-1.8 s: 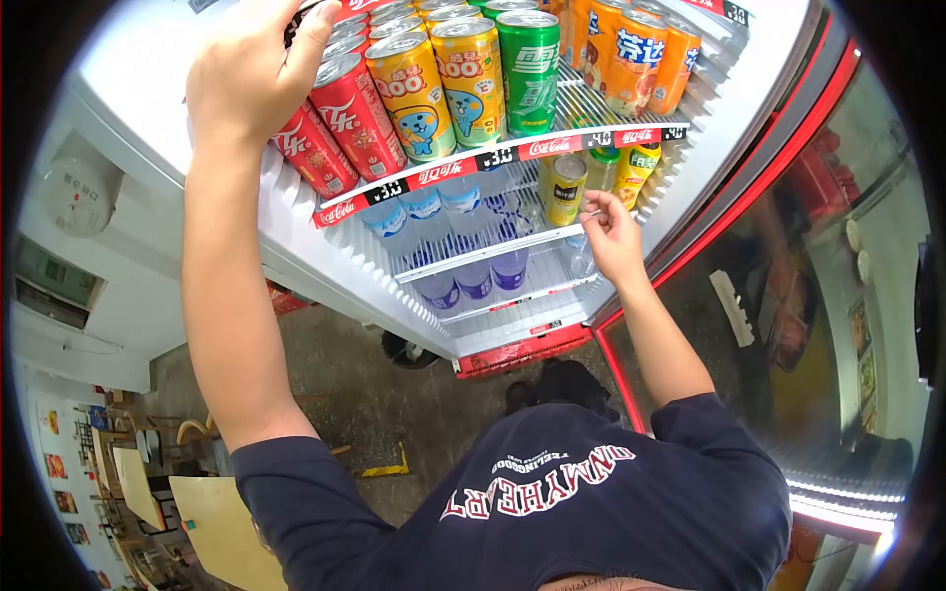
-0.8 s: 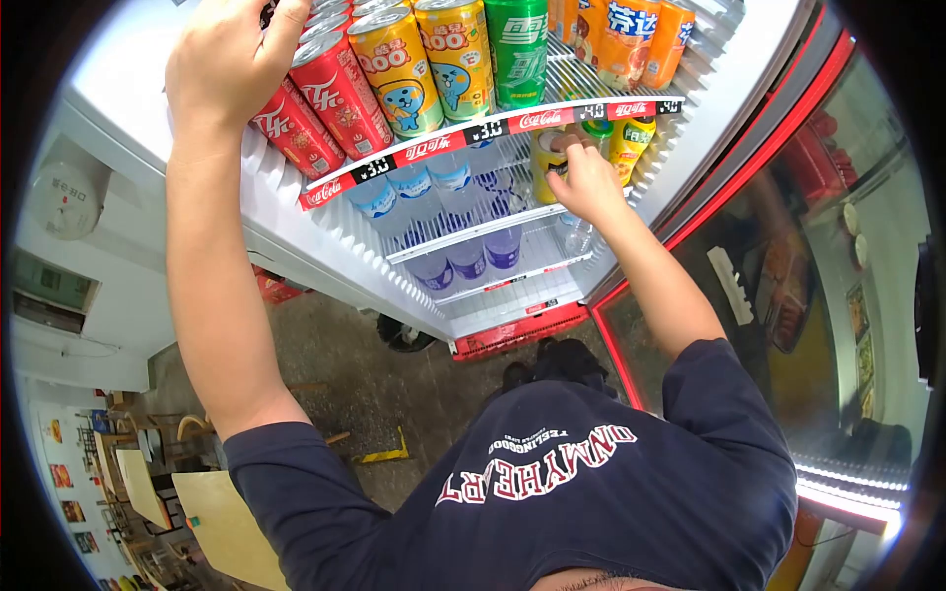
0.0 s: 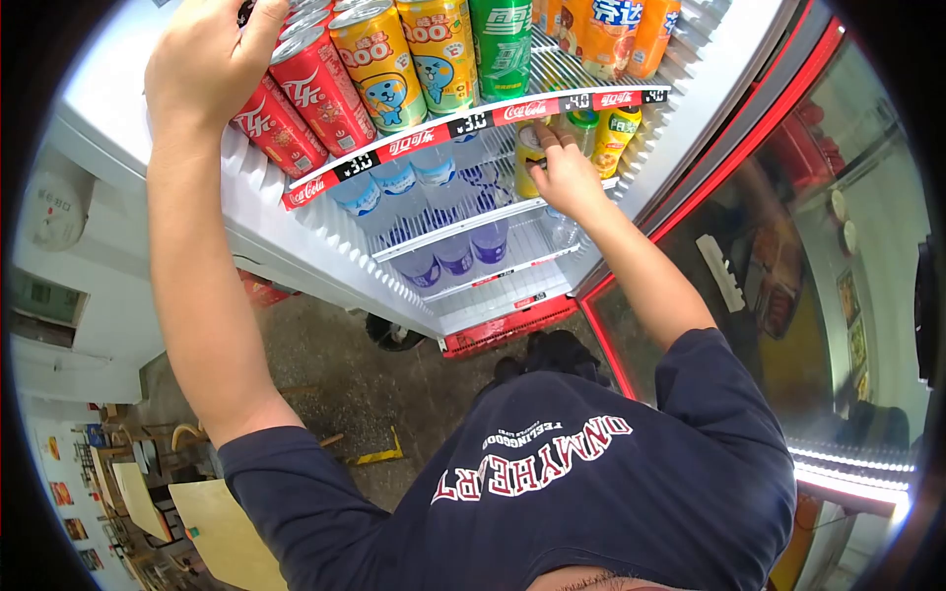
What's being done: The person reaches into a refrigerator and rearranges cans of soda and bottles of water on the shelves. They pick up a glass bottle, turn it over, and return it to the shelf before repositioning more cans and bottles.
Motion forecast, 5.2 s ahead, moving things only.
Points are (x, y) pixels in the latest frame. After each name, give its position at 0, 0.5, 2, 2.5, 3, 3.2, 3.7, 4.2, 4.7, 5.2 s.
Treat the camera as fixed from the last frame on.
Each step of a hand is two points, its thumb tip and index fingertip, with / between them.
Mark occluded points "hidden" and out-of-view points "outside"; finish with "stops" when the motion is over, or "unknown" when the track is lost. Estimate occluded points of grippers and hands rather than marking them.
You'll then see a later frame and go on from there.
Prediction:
left hand: outside outside outside (225, 75)/(207, 60) (434, 222)/(374, 204) (437, 220)/(373, 209) (430, 222)/(368, 211) (417, 219)/(358, 212) (433, 231)/(391, 206) (446, 224)/(440, 219)
right hand: (534, 168)/(539, 127) (540, 167)/(529, 134) (443, 206)/(462, 163) stops

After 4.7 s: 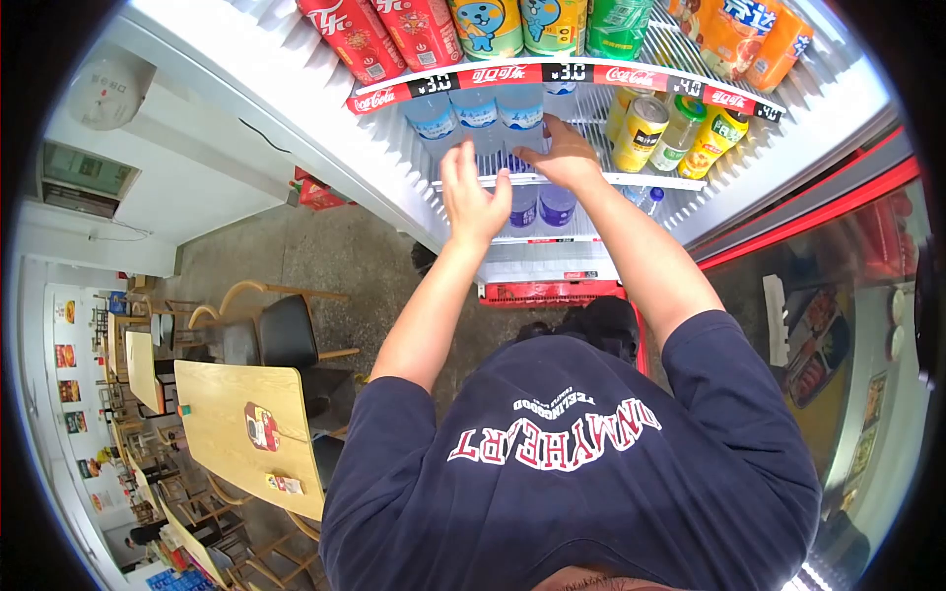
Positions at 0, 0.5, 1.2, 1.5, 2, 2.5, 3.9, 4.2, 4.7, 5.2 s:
water bottle with light blue label: (522, 117) (522, 120) (523, 120) (523, 120) (523, 120) (523, 120) (523, 120) (523, 120) (523, 119) (553, 118)
left hand: (501, 175)/(463, 137) (517, 172)/(512, 165) (524, 169)/(515, 169) (526, 169)/(515, 170) (526, 170)/(515, 169) (526, 167)/(515, 167) (530, 168)/(515, 169) (530, 167)/(515, 171) (528, 168)/(515, 170) (503, 159)/(483, 139)
right hand: (517, 153)/(546, 118) (521, 153)/(545, 117) (558, 133)/(554, 124) (559, 131)/(555, 124) (554, 133)/(554, 125) (553, 151)/(549, 142) (552, 143)/(552, 140) (538, 154)/(553, 125) (519, 154)/(546, 120) (539, 143)/(575, 125)

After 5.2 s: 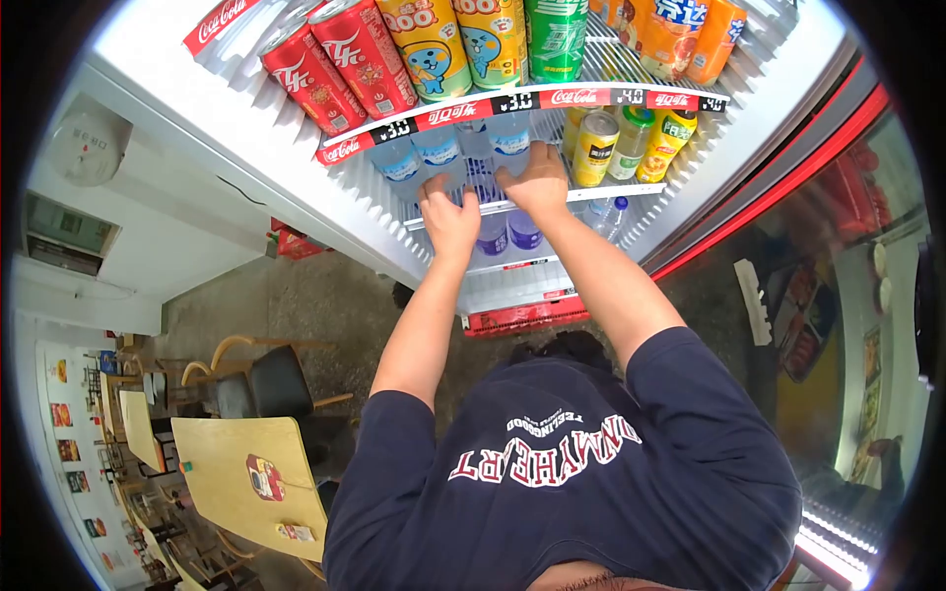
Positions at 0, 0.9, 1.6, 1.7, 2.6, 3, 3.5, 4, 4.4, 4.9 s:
water bottle with light blue label: (510, 146) (523, 141) stops
water bottle with light blue label: (440, 155) (454, 149) (486, 147) stops
water bottle with light blue label: (401, 167) (401, 167) (401, 167) (401, 167) (427, 155) (441, 154) stops
left hand: (468, 192)/(446, 175) (483, 164)/(435, 158) (499, 166)/(460, 147) (499, 166)/(462, 147) (449, 171)/(396, 167) (463, 167)/(422, 153) (435, 160)/(410, 153) (421, 158)/(391, 153) (444, 168)/(425, 159) (475, 176)/(426, 154)
right hand: (500, 172)/(532, 149) (511, 165)/(545, 135) (513, 162)/(545, 130) (514, 161)/(547, 130) (510, 162)/(543, 130) (511, 161)/(543, 131) (514, 161)/(545, 128) (513, 159)/(543, 129) (512, 160)/(547, 123) (513, 160)/(548, 122)

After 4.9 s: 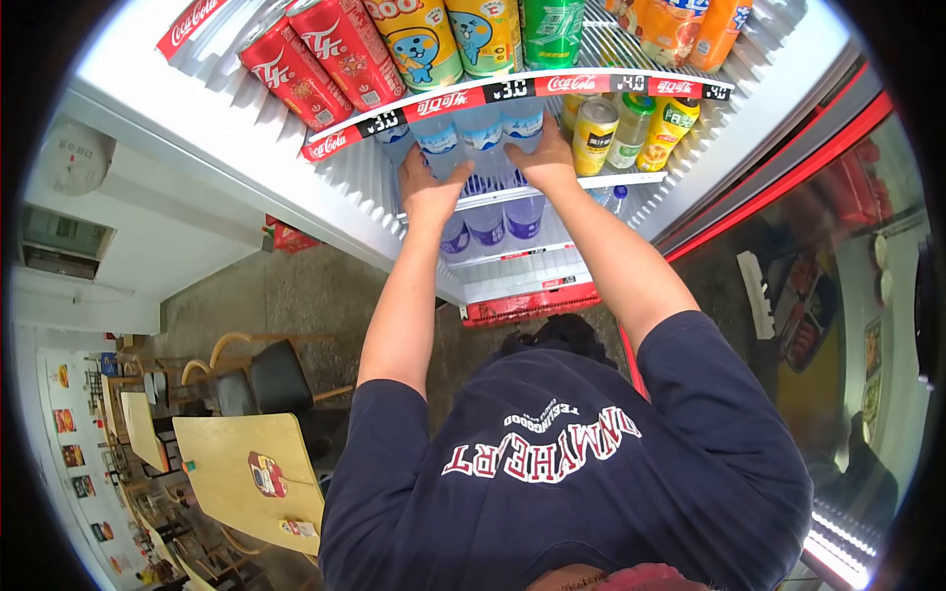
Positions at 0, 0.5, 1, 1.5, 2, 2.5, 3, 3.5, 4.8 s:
right hand: (508, 149)/(544, 109) (496, 152)/(545, 102) (496, 150)/(540, 111) (500, 145)/(539, 114) (501, 146)/(536, 118) (502, 146)/(538, 116) (503, 146)/(548, 111) (523, 179)/(556, 149) (635, 133)/(658, 102)

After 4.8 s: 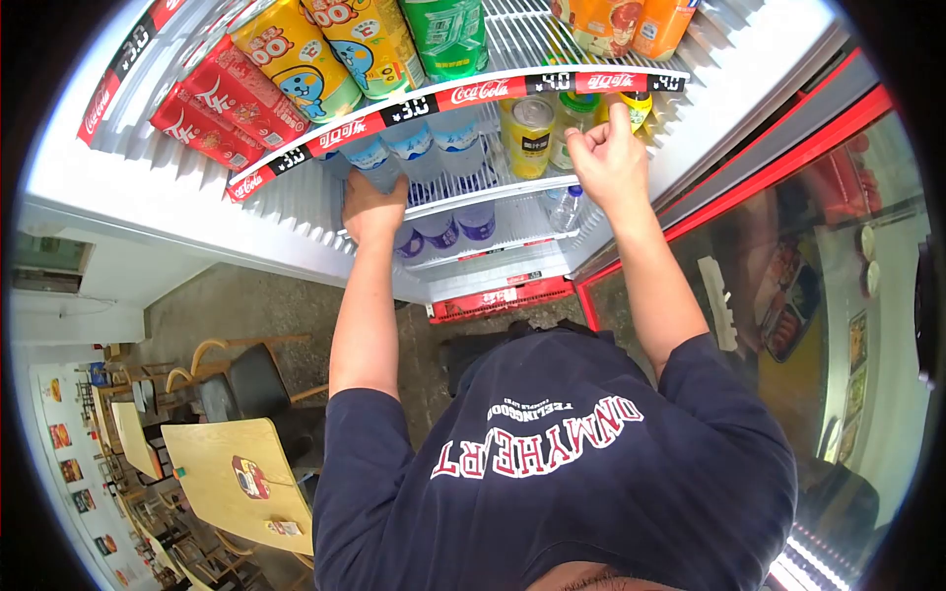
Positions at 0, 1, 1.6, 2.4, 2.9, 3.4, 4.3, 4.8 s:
clear glass bottle with green cap: (576, 124) (575, 140) (577, 227) (412, 267) (422, 264) (421, 260) (448, 270) (466, 277)
left hand: (404, 177)/(356, 172) (403, 180)/(356, 166) (498, 294)/(482, 211) (336, 252)/(399, 216) (353, 242)/(411, 214) (362, 246)/(414, 209) (475, 293)/(435, 228) (489, 305)/(452, 244)
right hand: (572, 135)/(600, 97) (564, 131)/(598, 107) (586, 218)/(595, 170) (498, 379)/(519, 362) (491, 392)/(498, 362) (506, 388)/(503, 354) (566, 246)/(478, 279) (550, 249)/(462, 279)

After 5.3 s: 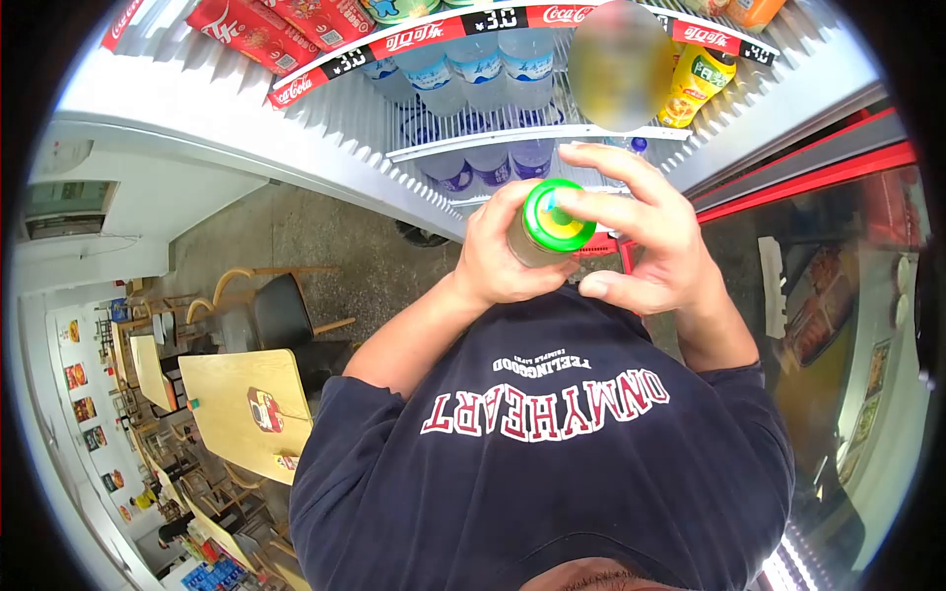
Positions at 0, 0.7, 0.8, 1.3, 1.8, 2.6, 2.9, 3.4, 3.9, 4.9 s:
clear glass bottle with green cap: (550, 226) (549, 220) (548, 223) (497, 205) (462, 195) (471, 202) (528, 249) (550, 260) (546, 217) (538, 217)
left hand: (572, 267)/(548, 185) (568, 262)/(547, 183) (568, 264)/(547, 185) (495, 214)/(499, 152) (393, 157)/(460, 137) (399, 194)/(464, 127) (561, 323)/(541, 173) (573, 341)/(560, 200) (553, 250)/(542, 153) (566, 258)/(536, 171)
right hand: (583, 291)/(563, 195) (577, 303)/(573, 200) (577, 302)/(575, 199) (624, 241)/(581, 157) (582, 291)/(540, 295) (562, 272)/(579, 267) (542, 205)/(523, 214) (565, 201)/(534, 197) (555, 199)/(521, 199) (583, 205)/(556, 221)

